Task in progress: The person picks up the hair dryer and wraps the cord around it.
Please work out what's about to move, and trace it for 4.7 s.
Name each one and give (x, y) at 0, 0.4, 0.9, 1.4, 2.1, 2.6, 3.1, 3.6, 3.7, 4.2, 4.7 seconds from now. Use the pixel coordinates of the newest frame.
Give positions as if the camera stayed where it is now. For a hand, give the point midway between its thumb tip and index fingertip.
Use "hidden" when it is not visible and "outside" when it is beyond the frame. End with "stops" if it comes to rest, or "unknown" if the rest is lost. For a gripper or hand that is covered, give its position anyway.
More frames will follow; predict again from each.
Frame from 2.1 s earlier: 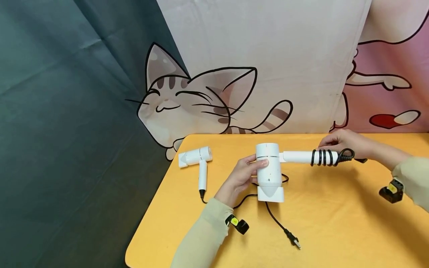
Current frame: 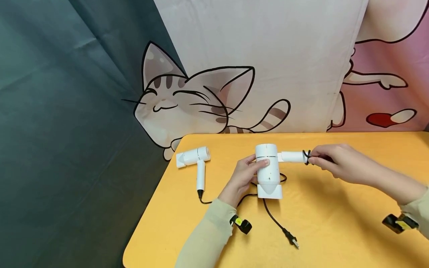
large white hair dryer with black cord: (274, 161) (273, 159) (273, 159) (274, 159) (275, 161) (277, 171) (277, 174) (275, 172) (275, 172) (273, 170) (274, 168)
left hand: (268, 158) (266, 157) (266, 156) (267, 156) (267, 159) (270, 166) (271, 169) (269, 167) (268, 166) (267, 164) (268, 161)
right hand: (313, 164) (309, 171) (306, 180) (305, 177) (307, 173) (316, 174) (314, 172) (308, 173) stops

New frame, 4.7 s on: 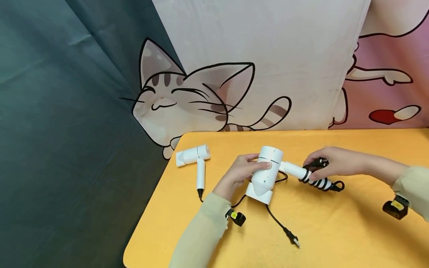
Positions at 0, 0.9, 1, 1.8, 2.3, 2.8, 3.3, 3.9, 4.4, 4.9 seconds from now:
large white hair dryer with black cord: (275, 167) (277, 165) (277, 165) (280, 158) (309, 145) (356, 134) (366, 139) stops
left hand: (268, 160) (269, 159) (270, 158) (273, 151) (264, 144) (258, 152) (258, 157) (259, 160) (258, 164) (259, 164)
right hand: (308, 175) (311, 177) (312, 177) (314, 171) (340, 166) (378, 163) (385, 161) (387, 162) (388, 164) (398, 168)

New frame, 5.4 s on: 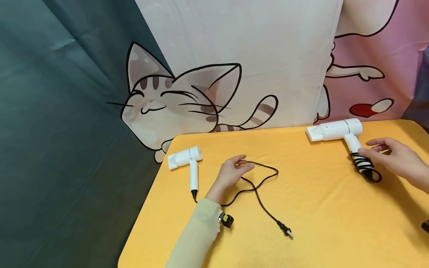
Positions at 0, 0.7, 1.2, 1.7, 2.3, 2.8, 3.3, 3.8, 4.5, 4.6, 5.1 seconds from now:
small white hair dryer with black cord: (192, 159) (192, 159) (192, 159) (192, 159) (192, 159) (192, 159) (192, 159) (192, 159) (201, 147) (206, 146) (223, 142)
left hand: (249, 160) (227, 150) (199, 151) (185, 153) (182, 154) (183, 156) (185, 157) (186, 158) (195, 148) (199, 147) (216, 145)
right hand: (368, 147) (329, 155) (316, 163) (314, 170) (311, 177) (307, 181) (304, 183) (304, 185) (300, 174) (299, 172) (293, 163)

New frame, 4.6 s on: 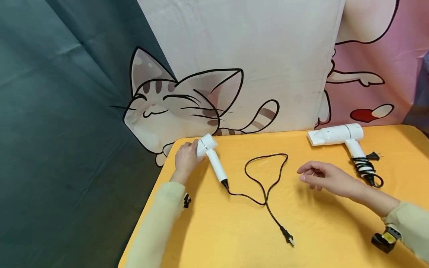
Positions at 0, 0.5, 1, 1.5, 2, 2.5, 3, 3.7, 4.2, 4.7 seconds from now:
small white hair dryer with black cord: (208, 149) (226, 146) (245, 150) (262, 154) (263, 157) (265, 158) (268, 161) (269, 163) (268, 164) (255, 159)
left hand: (200, 150) (218, 148) (236, 152) (253, 156) (255, 159) (252, 152) (247, 152) (254, 157) (262, 166) (251, 162)
right hand: (301, 175) (295, 166) (285, 165) (284, 167) (284, 169) (289, 166) (295, 164) (295, 165) (293, 164) (307, 154)

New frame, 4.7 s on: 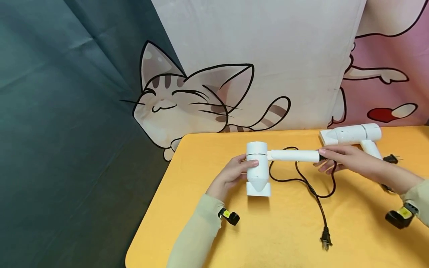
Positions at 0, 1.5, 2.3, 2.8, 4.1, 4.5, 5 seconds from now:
small white hair dryer with black cord: (264, 158) (250, 137) (257, 149) (257, 162) (255, 148) (256, 151) (256, 159)
left hand: (259, 160) (245, 143) (250, 155) (249, 163) (250, 154) (250, 157) (250, 164)
right hand: (319, 155) (311, 162) (314, 158) (318, 148) (305, 161) (307, 164) (313, 172)

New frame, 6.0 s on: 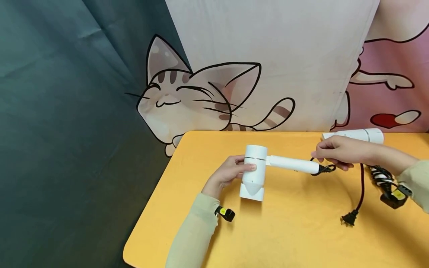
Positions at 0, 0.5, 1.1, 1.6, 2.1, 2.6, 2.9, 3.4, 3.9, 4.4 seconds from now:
small white hair dryer with black cord: (262, 163) (260, 154) (255, 144) (256, 142) (258, 142) (260, 144) (261, 146) (260, 156) (260, 162) (261, 162)
left hand: (256, 164) (254, 155) (250, 147) (251, 146) (252, 147) (254, 150) (254, 152) (253, 159) (253, 163) (253, 164)
right hand: (320, 160) (316, 152) (307, 157) (302, 169) (305, 172) (309, 167) (308, 164) (313, 157) (316, 154) (325, 151)

